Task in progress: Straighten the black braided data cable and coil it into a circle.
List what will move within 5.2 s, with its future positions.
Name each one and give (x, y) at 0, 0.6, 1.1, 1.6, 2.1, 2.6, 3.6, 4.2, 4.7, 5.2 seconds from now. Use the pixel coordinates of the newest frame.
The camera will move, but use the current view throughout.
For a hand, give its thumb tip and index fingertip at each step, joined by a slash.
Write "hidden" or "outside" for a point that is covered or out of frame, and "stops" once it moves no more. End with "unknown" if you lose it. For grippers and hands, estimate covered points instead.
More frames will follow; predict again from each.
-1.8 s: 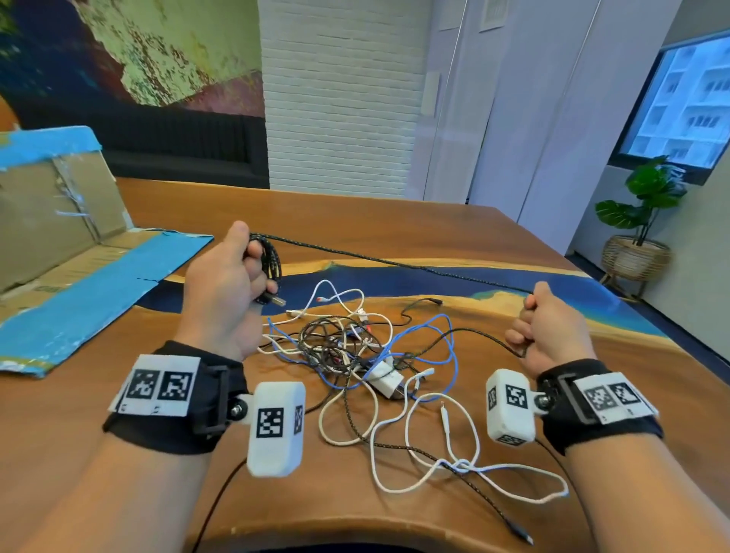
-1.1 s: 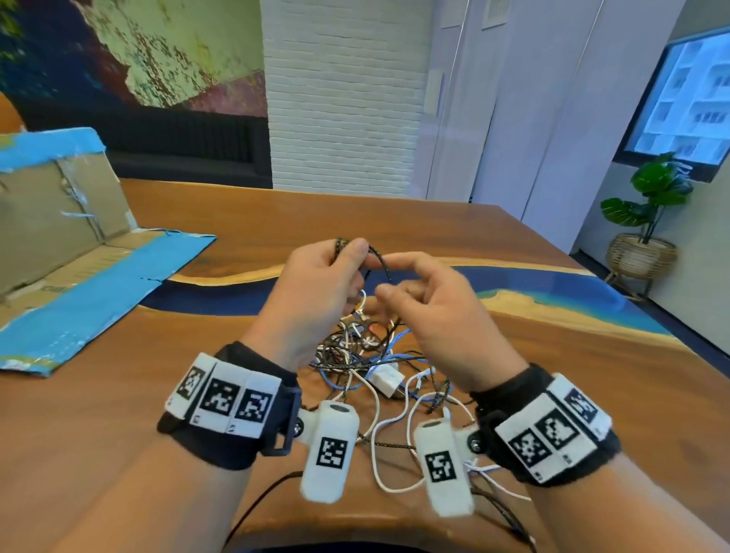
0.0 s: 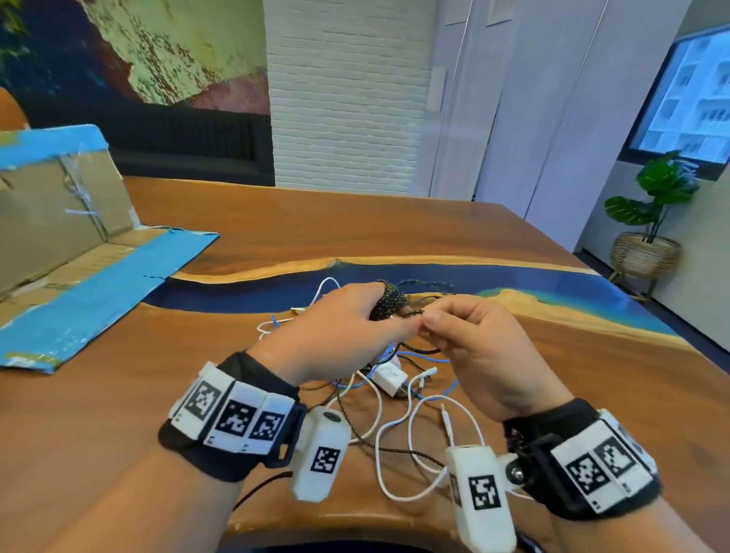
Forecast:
black braided data cable: (389, 302) (358, 274) (373, 320) (366, 312) (345, 288) (362, 288) (355, 272) (354, 320) (289, 289) (299, 255)
left hand: (419, 320)/(396, 331) (343, 251)/(377, 233) (400, 330)/(367, 346) (364, 287)/(350, 324) (329, 254)/(331, 286) (348, 253)/(352, 284) (336, 245)/(363, 229) (390, 341)/(355, 348) (315, 282)/(295, 315) (257, 224)/(284, 223)
right hand: (425, 320)/(421, 331) (399, 328)/(377, 328) (421, 334)/(405, 335) (423, 319)/(402, 324) (425, 328)/(409, 330) (401, 330)/(397, 327) (382, 329)/(387, 371) (417, 345)/(400, 340) (507, 263)/(493, 301) (423, 319)/(409, 318)

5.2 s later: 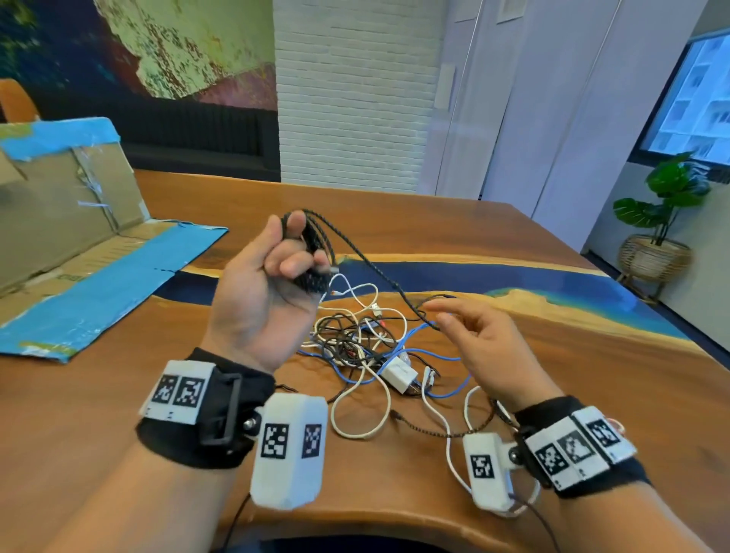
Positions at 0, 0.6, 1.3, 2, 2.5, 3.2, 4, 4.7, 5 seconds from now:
black braided data cable: (315, 251) (364, 282) (342, 301) (349, 289) (352, 278) (339, 237) (279, 272) (312, 267) (336, 261)
left hand: (275, 218)/(303, 218) (379, 284)/(393, 296) (361, 299)/(346, 330) (351, 263)/(361, 288) (363, 265)/(368, 290) (352, 241)/(371, 248) (301, 266)/(289, 294) (335, 261)/(326, 289) (359, 258)/(351, 286)
right hand: (436, 317)/(422, 316) (380, 379)/(375, 392) (480, 285)/(462, 295) (424, 325)/(416, 335) (370, 318)/(380, 291) (373, 352)/(346, 341) (541, 300)/(532, 277) (478, 289)/(484, 263) (471, 282)/(470, 259)

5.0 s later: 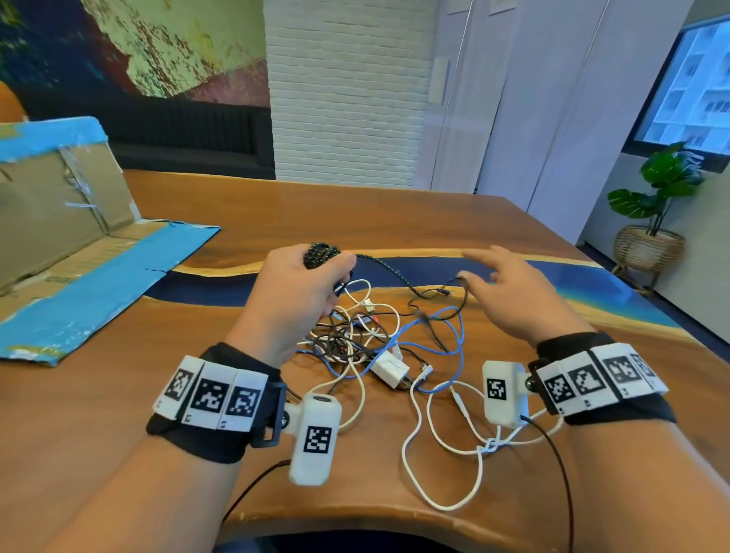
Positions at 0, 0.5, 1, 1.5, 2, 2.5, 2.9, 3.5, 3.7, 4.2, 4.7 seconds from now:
black braided data cable: (323, 257) (353, 272) (342, 261) (370, 295) (374, 300) (342, 280) (375, 319) (374, 312) (376, 318) (370, 332) (374, 339)
left hand: (347, 253)/(338, 281) (376, 268)/(364, 299) (327, 237)/(355, 219) (367, 267)/(351, 303) (360, 281)/(389, 312) (357, 284)/(379, 280) (364, 278)/(348, 319) (361, 269)/(358, 307) (367, 281)/(364, 316) (369, 284)/(366, 314) (373, 292)/(381, 312)
right hand: (461, 275)/(460, 252) (414, 258)/(406, 266) (384, 308)/(360, 310) (351, 314)/(351, 318) (375, 305)/(369, 302) (388, 338)/(400, 361) (439, 270)/(427, 266) (373, 316)/(357, 325) (373, 339)/(379, 313) (368, 343)/(390, 266) (369, 342)/(394, 269)

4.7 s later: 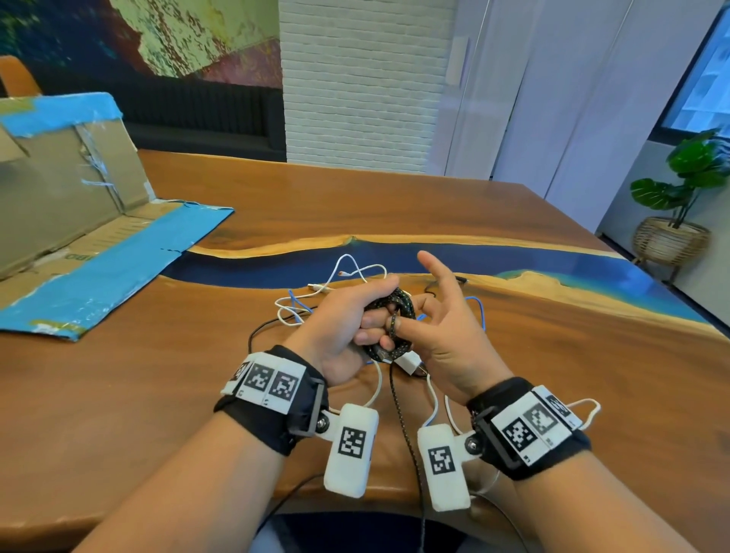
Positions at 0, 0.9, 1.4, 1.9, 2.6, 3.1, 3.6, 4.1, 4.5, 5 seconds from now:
black braided data cable: (394, 324) (366, 322) (386, 312) (403, 309) (399, 310) (400, 312) (405, 309) (388, 300) (372, 291) (403, 294)
left hand: (394, 275)/(401, 296) (361, 282)/(359, 301) (382, 267)/(376, 294) (392, 259)/(387, 290) (397, 295)/(408, 299) (397, 294)/(409, 294) (398, 290)/(409, 287) (395, 283)/(399, 275) (371, 266)/(377, 269) (380, 257)/(396, 265)
right hand: (389, 327)/(416, 252) (504, 263)/(487, 252) (423, 300)/(419, 296) (410, 314)/(388, 310) (388, 322)/(377, 314) (409, 336)/(396, 328) (399, 330)/(398, 318) (419, 300)/(423, 289) (426, 310)/(407, 292) (409, 309)/(395, 301)

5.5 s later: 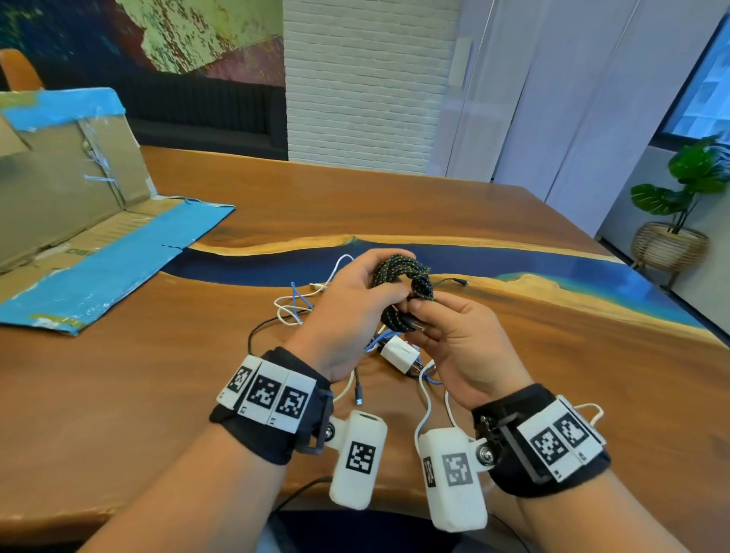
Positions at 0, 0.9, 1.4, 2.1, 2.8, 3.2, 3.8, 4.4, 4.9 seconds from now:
black braided data cable: (403, 291) (403, 288) (398, 295) (410, 302) (402, 308) (404, 291) (395, 287) (405, 294) (412, 289)
left hand: (406, 289)/(417, 263) (398, 284)/(381, 329) (392, 310)/(380, 340) (404, 309)/(406, 329) (391, 311)/(398, 331) (390, 295)/(384, 308) (383, 305)/(381, 311) (340, 263)/(362, 276) (353, 269)/(373, 280)
right hand: (410, 305)/(402, 296) (399, 302)/(382, 300) (392, 306)/(385, 308) (409, 327)/(397, 316) (400, 330)/(393, 311) (399, 316)/(396, 293) (387, 302)/(391, 288) (410, 301)/(401, 294) (419, 299)/(407, 294)

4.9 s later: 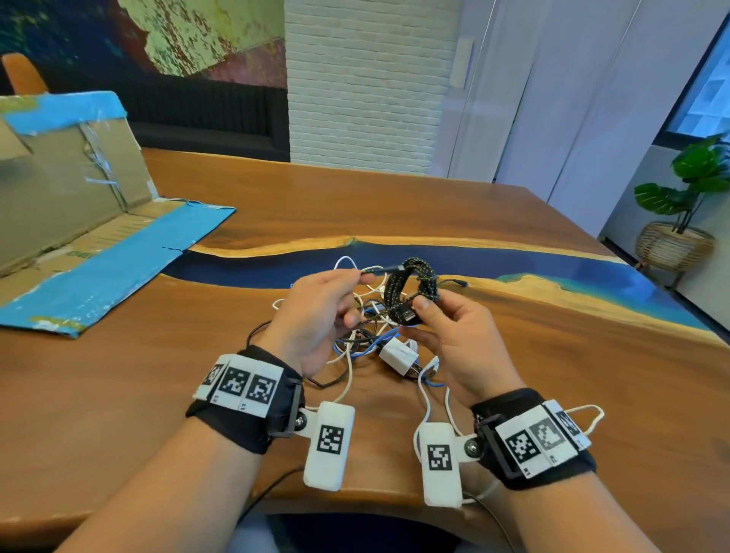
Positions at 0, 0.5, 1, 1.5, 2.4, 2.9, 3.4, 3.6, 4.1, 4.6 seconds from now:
black braided data cable: (409, 291) (406, 297) (407, 301) (393, 307) (407, 343) (395, 323) (402, 334) (403, 334) (399, 321) (396, 321)
left hand: (350, 271)/(371, 281) (367, 293)/(387, 296) (388, 275)/(405, 298) (401, 291)/(417, 296) (413, 331)/(416, 314) (392, 299)/(394, 297) (408, 310)/(407, 306) (412, 307)/(413, 307) (413, 289)/(413, 289) (397, 290)/(397, 287)
right hand: (417, 300)/(405, 295) (420, 304)/(397, 298) (422, 301)/(391, 302) (409, 291)/(409, 282) (442, 283)/(434, 291) (400, 317)/(404, 317) (403, 316)/(392, 308) (413, 318)/(398, 312) (399, 318)/(394, 309) (410, 322)/(407, 291)

